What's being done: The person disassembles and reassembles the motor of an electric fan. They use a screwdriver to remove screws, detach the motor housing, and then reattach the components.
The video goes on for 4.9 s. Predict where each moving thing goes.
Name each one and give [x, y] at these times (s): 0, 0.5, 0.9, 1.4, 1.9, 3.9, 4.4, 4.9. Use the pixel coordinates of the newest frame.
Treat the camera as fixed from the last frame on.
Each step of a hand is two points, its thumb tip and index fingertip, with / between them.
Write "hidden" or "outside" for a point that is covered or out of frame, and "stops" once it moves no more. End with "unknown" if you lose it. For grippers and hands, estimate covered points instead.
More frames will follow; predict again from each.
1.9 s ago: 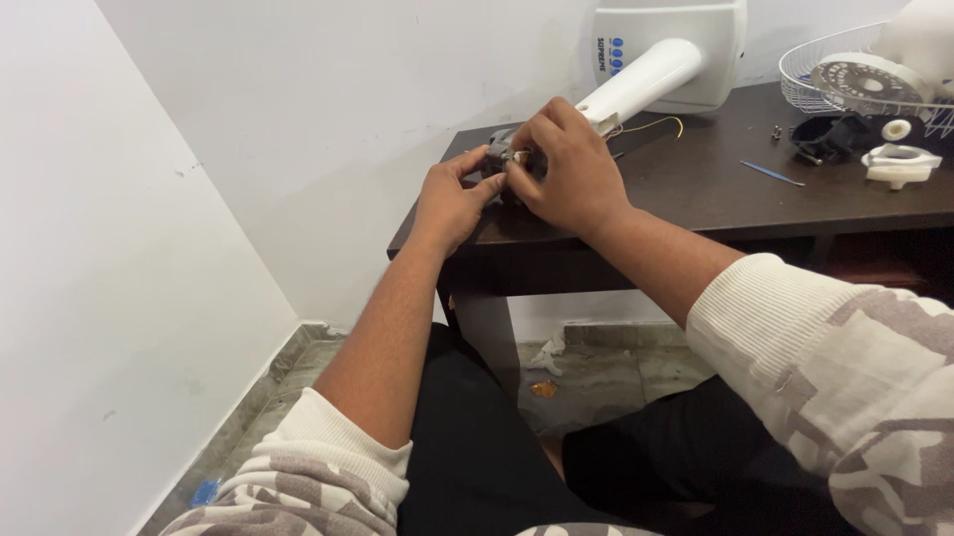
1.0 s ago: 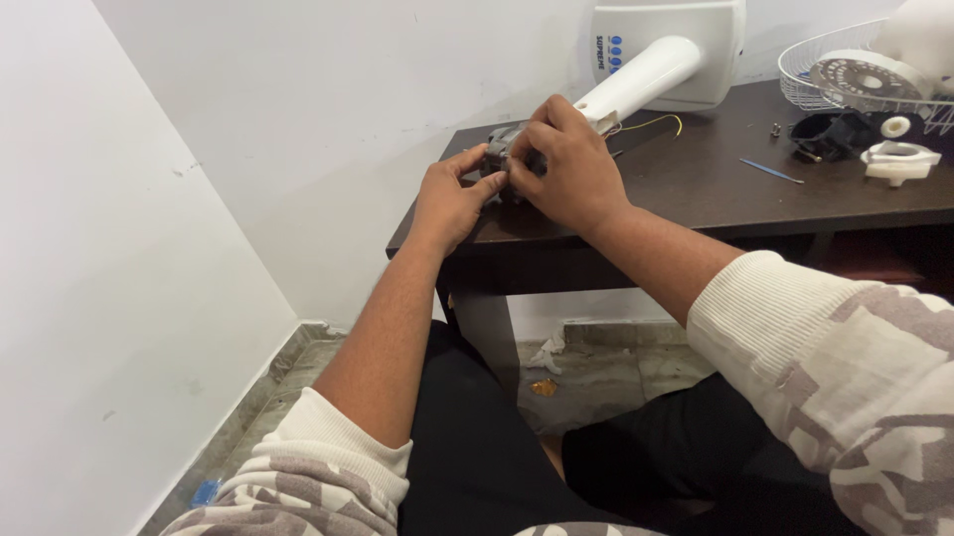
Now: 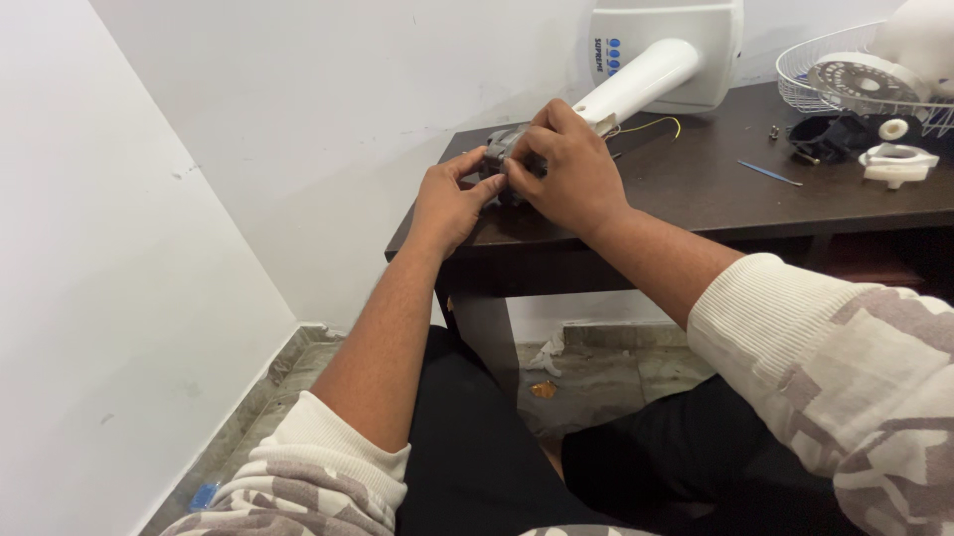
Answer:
left hand: [502, 181]/[487, 149] [501, 180]/[483, 148] [502, 181]/[483, 151] [501, 180]/[484, 150] [502, 181]/[489, 150] [487, 160]/[472, 152] [487, 166]/[475, 154] [489, 168]/[480, 143]

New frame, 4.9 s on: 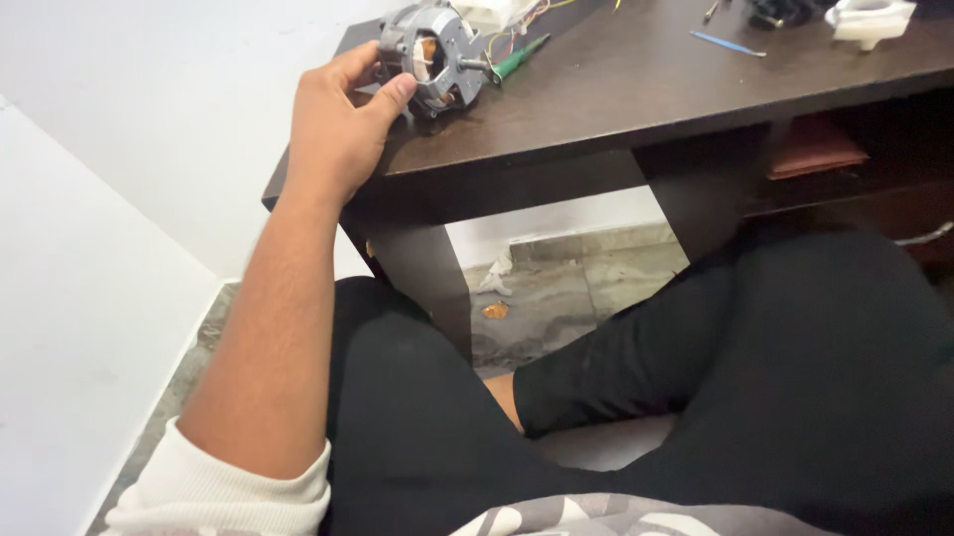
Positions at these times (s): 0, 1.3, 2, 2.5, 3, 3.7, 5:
grey metal fan motor: [432, 60] [439, 95] [429, 84] [402, 57] [403, 71] [422, 85] [424, 102]
white fan stand with base: [495, 9] hidden outside outside outside outside outside
green screwdriver: [514, 61] [518, 74] hidden hidden [551, 42] hidden hidden
left hand: [409, 82]/[393, 48] [491, 39]/[428, 59] [476, 58]/[434, 57] [438, 4]/[428, 28] [394, 3]/[393, 46] [421, 19]/[398, 62] [452, 51]/[418, 73]
right hand: [610, 21]/[618, 22] [519, 72]/[510, 59] [527, 89]/[535, 75] [531, 60]/[542, 42] [538, 41]/[546, 31] [553, 70]/[550, 65] [504, 101]/[503, 81]

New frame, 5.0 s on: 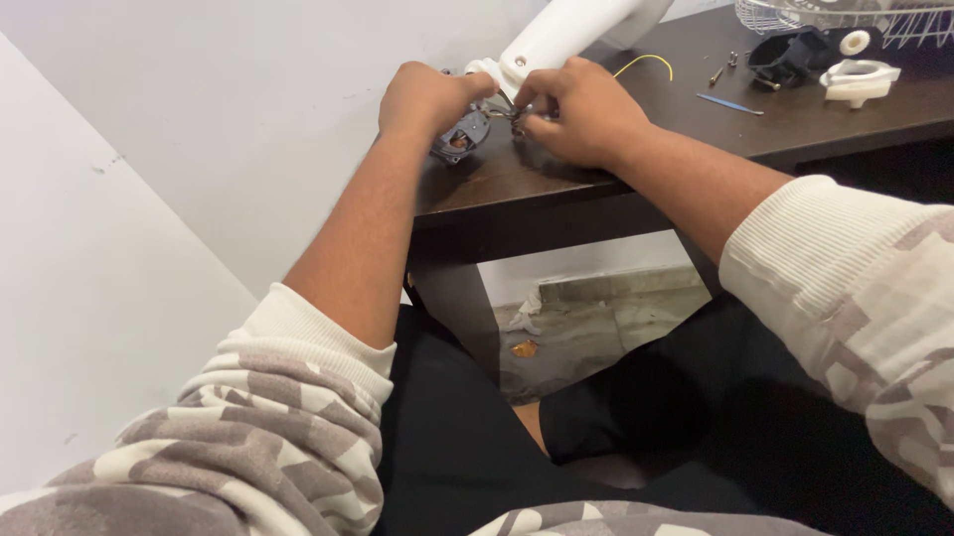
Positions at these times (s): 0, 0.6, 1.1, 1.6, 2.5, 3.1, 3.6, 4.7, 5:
grey metal fan motor: [462, 128] [472, 112] [476, 101] [485, 105] [488, 109] [499, 107] [511, 109] stops
white fan stand with base: [584, 18] [582, 18] [571, 14] outside outside outside [544, 2] [525, 2] [515, 5]
left hand: [487, 88]/[457, 106] [421, 58]/[449, 81] [441, 73]/[447, 110] [454, 71]/[460, 98] [454, 73]/[465, 113] [462, 70]/[462, 116] [475, 67]/[465, 107] [485, 73]/[461, 139] [489, 73]/[461, 139]
right hand: [527, 127]/[527, 111] [525, 114]/[531, 71] [456, 143]/[486, 52] [463, 146]/[500, 63] [477, 138]/[511, 67] [485, 133]/[512, 64] [496, 156]/[506, 58] [514, 154]/[517, 75] [519, 150]/[515, 75]

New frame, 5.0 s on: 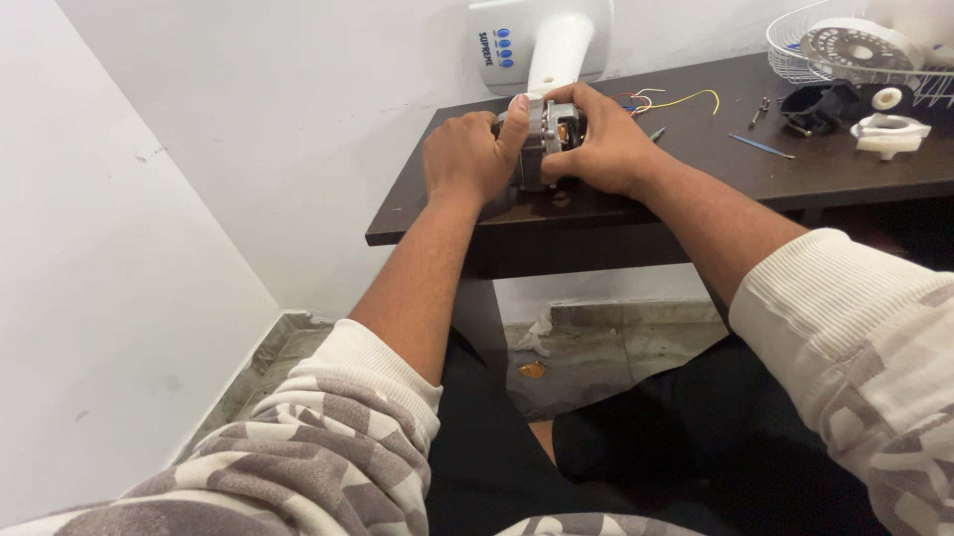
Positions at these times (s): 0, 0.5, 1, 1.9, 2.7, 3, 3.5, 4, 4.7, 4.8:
grey metal fan motor: [547, 141] [548, 143] [551, 140] [549, 139] [550, 138] [551, 138] [552, 140] [564, 133] [575, 146] [578, 139]
white fan stand with base: [556, 40] [550, 43] [550, 41] [554, 46] [552, 61] [551, 59] [546, 56] [536, 54] [491, 56] [483, 53]
left hand: [526, 102]/[492, 161] [525, 102]/[492, 161] [542, 130]/[512, 107] [530, 185]/[516, 103] [526, 180]/[528, 110] [531, 179]/[522, 110] [532, 179]/[518, 101] [569, 180]/[545, 112] [500, 95]/[528, 99] [500, 101]/[523, 100]
right hand: [549, 176]/[550, 105] [553, 175]/[553, 106] [547, 167]/[549, 92] [548, 175]/[551, 88] [561, 147]/[555, 104] [558, 147]/[553, 101] [554, 146]/[553, 95] [546, 133]/[574, 88] [560, 143]/[564, 98] [568, 136]/[570, 91]

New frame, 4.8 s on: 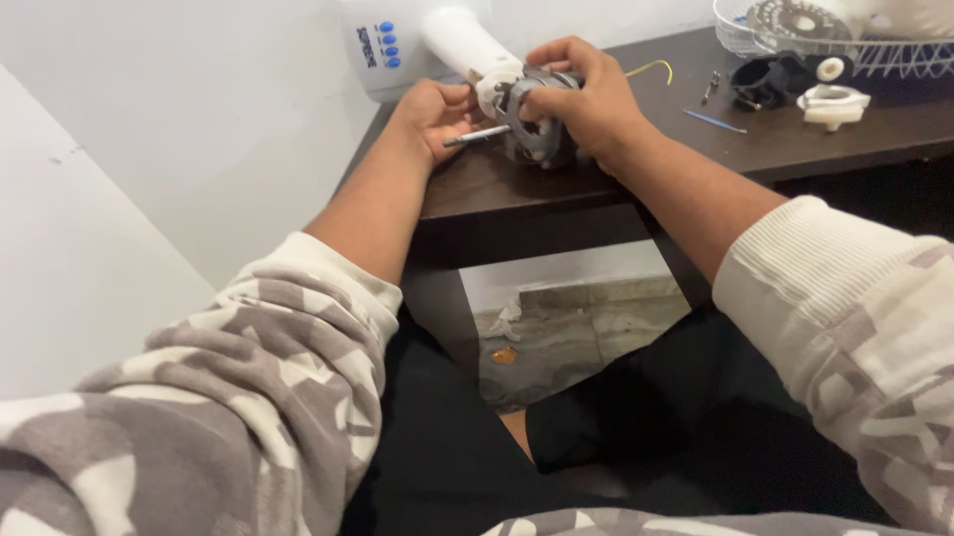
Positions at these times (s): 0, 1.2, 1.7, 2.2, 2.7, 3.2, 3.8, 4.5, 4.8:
grey metal fan motor: [543, 118] [554, 109] [548, 117] [544, 120] [546, 119] [548, 120] [542, 110] [507, 142] [507, 141]
white fan stand with base: [444, 34] [368, 55] [356, 64] [355, 67] [391, 53] [412, 50] [417, 49] [436, 41] [437, 42]
left hand: [465, 85]/[488, 84] [452, 65]/[458, 81] [447, 73]/[459, 77] [442, 80]/[452, 85] [458, 65]/[439, 83] [572, 159]/[513, 111] [560, 154]/[510, 122] [503, 192]/[477, 118] [523, 188]/[479, 115]
right hand: [532, 115]/[532, 69] [563, 85]/[561, 52] [519, 104]/[557, 53] [522, 88]/[546, 65] [582, 65]/[548, 74] [560, 67]/[551, 85] [562, 52]/[547, 72] [512, 154]/[500, 112] [515, 156]/[497, 109]

